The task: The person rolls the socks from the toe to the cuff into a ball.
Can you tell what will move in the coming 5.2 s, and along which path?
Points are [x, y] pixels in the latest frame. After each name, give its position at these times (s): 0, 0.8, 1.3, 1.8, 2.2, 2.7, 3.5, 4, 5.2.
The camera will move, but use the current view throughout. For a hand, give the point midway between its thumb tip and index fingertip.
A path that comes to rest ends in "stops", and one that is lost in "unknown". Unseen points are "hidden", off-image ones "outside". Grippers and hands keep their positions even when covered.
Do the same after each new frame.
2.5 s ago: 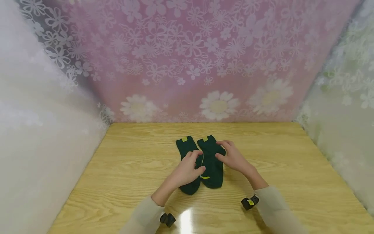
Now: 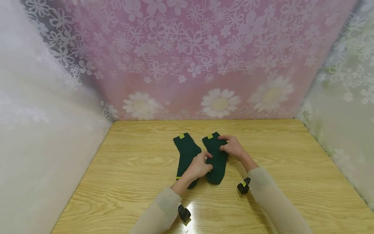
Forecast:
dark green sock with yellow tab: [217, 159] [216, 154] [209, 151] [197, 152] [190, 155] [189, 159] stops
left hand: [216, 161] [216, 159] [209, 157] [197, 160] [191, 163] [190, 168] [191, 172] stops
right hand: [223, 143] [223, 135] [215, 131] [202, 132] [193, 134] [192, 138] [190, 141] [189, 141] [192, 142]

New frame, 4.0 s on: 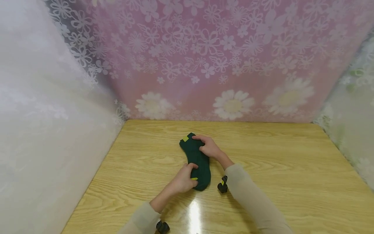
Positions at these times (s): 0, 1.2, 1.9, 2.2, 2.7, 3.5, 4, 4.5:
dark green sock with yellow tab: [199, 161] [200, 162] [201, 162] [204, 161] [211, 161] stops
left hand: [201, 174] [201, 177] [202, 176] [205, 176] [213, 177] [208, 178] [207, 184] [209, 186]
right hand: [200, 142] [203, 144] [206, 144] [209, 144] [217, 143] [219, 160] [220, 181] [221, 183]

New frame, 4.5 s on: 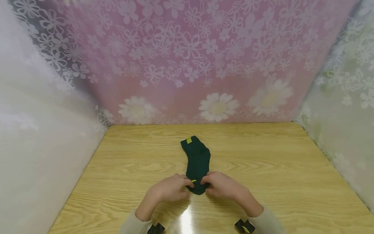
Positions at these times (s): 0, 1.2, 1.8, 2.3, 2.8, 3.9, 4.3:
dark green sock with yellow tab: [198, 164] [198, 163] [198, 162] [197, 161] [196, 160] [197, 157] [197, 156]
dark green sock with yellow tab: [198, 165] [198, 165] [198, 163] [197, 162] [196, 161] [197, 158] [197, 157]
left hand: [196, 192] [199, 188] [198, 186] [197, 182] [196, 181] [198, 179] [198, 176]
right hand: [208, 187] [203, 190] [202, 186] [204, 182] [202, 187] [203, 181] [202, 179]

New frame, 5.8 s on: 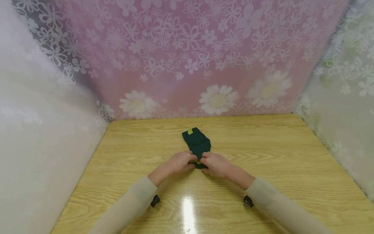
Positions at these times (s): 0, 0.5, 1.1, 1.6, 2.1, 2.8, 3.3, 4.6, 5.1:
left hand: [200, 165] [199, 162] [199, 159] [199, 156] [198, 156] [199, 158] [199, 158] [200, 154] [202, 157]
right hand: [205, 168] [204, 164] [205, 161] [205, 156] stops

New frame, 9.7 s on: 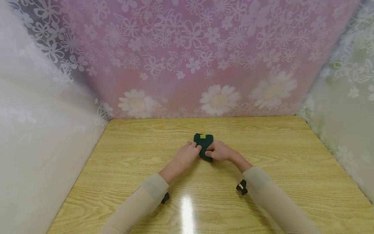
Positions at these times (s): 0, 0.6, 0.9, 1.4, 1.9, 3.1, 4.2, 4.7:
left hand: [203, 153] [205, 153] [204, 151] [204, 151] [203, 151] [203, 149] [205, 147] [205, 143]

